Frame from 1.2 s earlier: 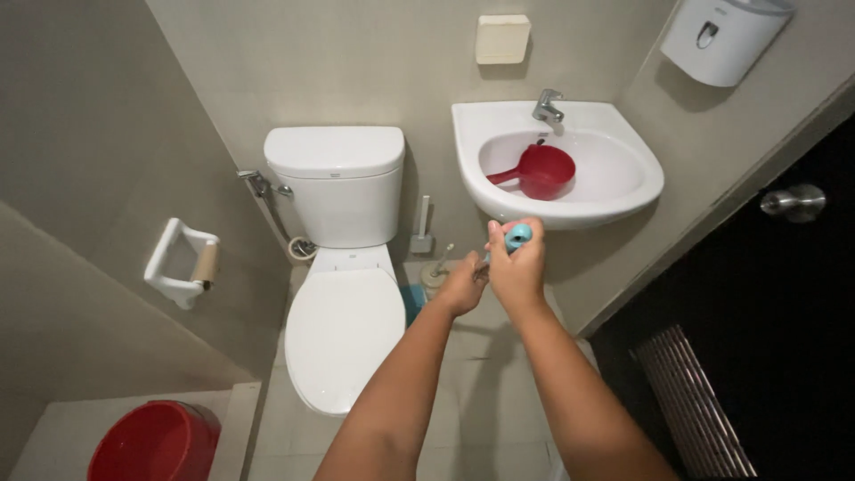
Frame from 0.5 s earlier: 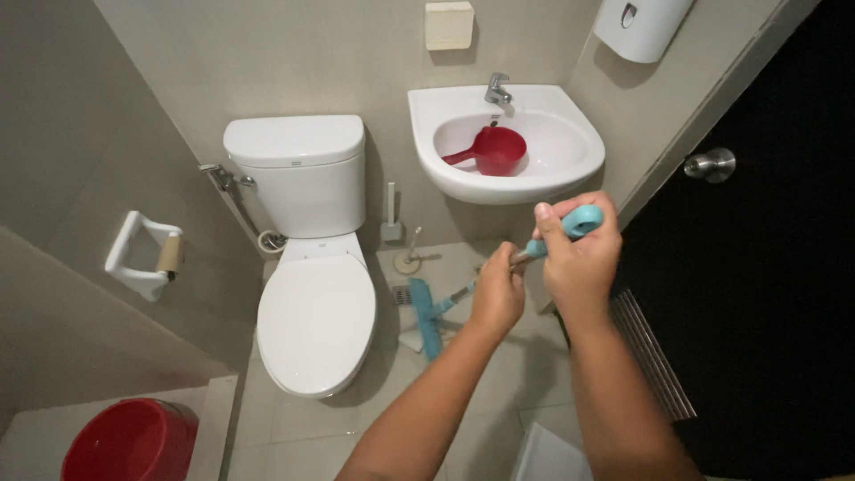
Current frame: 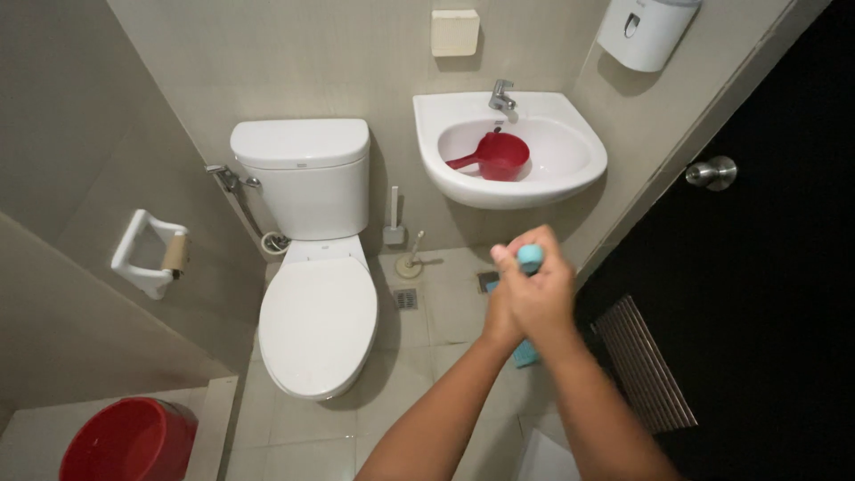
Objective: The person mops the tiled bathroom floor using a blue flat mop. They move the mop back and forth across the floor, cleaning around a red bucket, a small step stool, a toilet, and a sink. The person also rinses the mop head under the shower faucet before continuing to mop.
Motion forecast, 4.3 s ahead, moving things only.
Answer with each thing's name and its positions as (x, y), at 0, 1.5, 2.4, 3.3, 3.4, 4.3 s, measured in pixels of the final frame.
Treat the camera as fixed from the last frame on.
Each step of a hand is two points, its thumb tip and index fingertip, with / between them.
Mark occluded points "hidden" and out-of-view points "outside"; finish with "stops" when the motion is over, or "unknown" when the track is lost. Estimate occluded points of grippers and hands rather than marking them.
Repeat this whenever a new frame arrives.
blue flat mop: (524, 353) (473, 353) (422, 390) (428, 361) (427, 353) (419, 371)
left hand: (542, 283)/(539, 275) (512, 301)/(508, 283) (482, 384)/(477, 369) (491, 341)/(496, 331) (490, 344)/(494, 333) (504, 321)/(500, 327)
right hand: (498, 249)/(516, 253) (498, 255)/(518, 264) (455, 411)/(476, 416) (479, 358)/(499, 355) (473, 360)/(493, 357) (497, 318)/(515, 339)

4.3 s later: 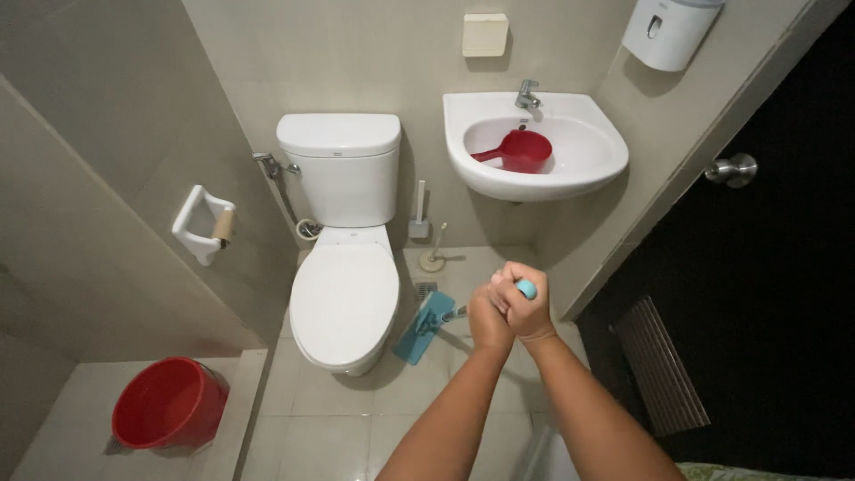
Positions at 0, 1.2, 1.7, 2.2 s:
blue flat mop: (426, 325) (425, 301) (432, 335) (425, 297)
left hand: (508, 287)/(505, 294) (513, 309)/(509, 311) (526, 309)/(521, 307) (484, 310)/(487, 308)
right hand: (499, 275)/(515, 295) (504, 309)/(512, 322) (517, 275)/(523, 294) (472, 301)/(478, 316)

